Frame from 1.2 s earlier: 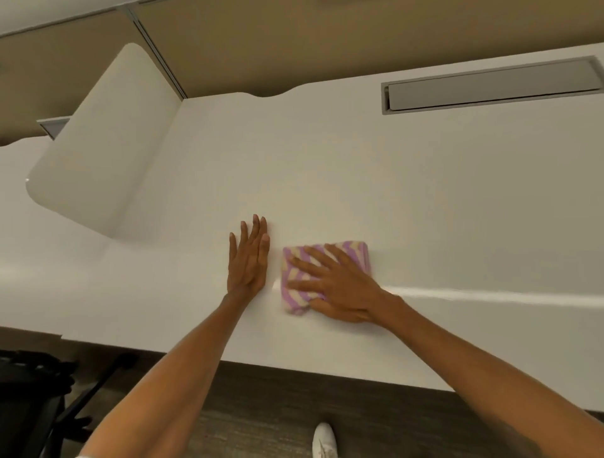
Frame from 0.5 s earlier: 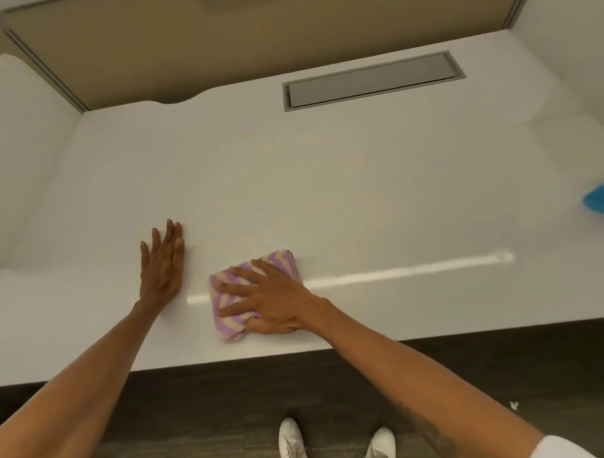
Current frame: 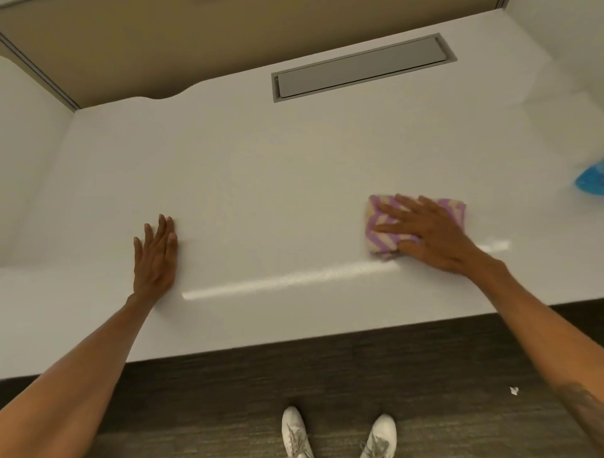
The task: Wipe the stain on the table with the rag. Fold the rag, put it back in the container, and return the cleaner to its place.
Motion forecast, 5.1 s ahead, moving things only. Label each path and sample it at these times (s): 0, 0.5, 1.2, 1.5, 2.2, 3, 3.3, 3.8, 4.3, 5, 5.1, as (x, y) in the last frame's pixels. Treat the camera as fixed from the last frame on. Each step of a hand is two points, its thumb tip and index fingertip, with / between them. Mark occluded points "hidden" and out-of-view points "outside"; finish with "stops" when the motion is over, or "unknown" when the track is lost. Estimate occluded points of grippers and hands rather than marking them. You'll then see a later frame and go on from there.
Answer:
pink and yellow zigzag rag: (415, 226) (266, 241) (224, 329) (303, 318) (469, 236) (285, 151) (247, 150) (252, 122) (316, 65) (432, 87) (454, 90)
left hand: (171, 237)/(168, 220) (170, 236)/(169, 219) (182, 270)/(173, 248) (218, 270)/(208, 247) (247, 256)/(233, 231) (244, 118)/(274, 137) (223, 120)/(242, 134) (225, 77)/(242, 87) (300, 5)/(320, 29) (398, 82)/(398, 97) (416, 88)/(418, 96)
right hand: (393, 239)/(374, 222) (252, 260)/(235, 252) (213, 361)/(194, 349) (293, 345)/(271, 331) (439, 229)/(427, 212) (311, 113)/(273, 127) (249, 123)/(257, 131) (279, 95)/(280, 98) (323, 0)/(325, 12) (477, 61)/(470, 63) (495, 70)/(487, 71)

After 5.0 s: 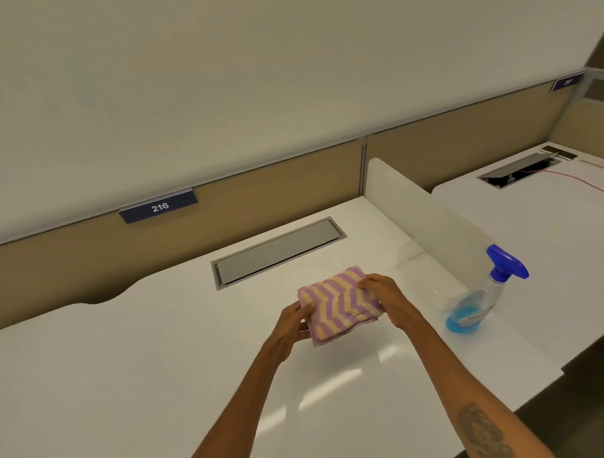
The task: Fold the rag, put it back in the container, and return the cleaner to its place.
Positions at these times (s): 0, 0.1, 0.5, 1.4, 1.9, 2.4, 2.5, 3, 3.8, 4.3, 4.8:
pink and yellow zigzag rag: (340, 304) (354, 300) (398, 257) (434, 250) (429, 254) (428, 255) (432, 254) (437, 263) stops
blue spray cleaner bottle: (482, 298) (482, 298) (482, 298) (482, 298) (482, 298) (482, 298) (482, 298) (482, 298) (480, 297) (497, 258) (465, 257)
left hand: (317, 301)/(320, 302) (330, 299)/(332, 298) (379, 260)/(377, 261) (426, 251)/(415, 248) (422, 255)/(412, 253) unknown
right hand: (361, 283)/(358, 284) (373, 284)/(369, 283) (416, 238)/(424, 232) (433, 240)/(446, 244) (425, 254)/(444, 254) (430, 257)/(431, 253) (426, 256)/(433, 253) (425, 280)/(430, 274) (481, 281)/(505, 278) (502, 235)/(522, 233) (465, 238)/(480, 235)

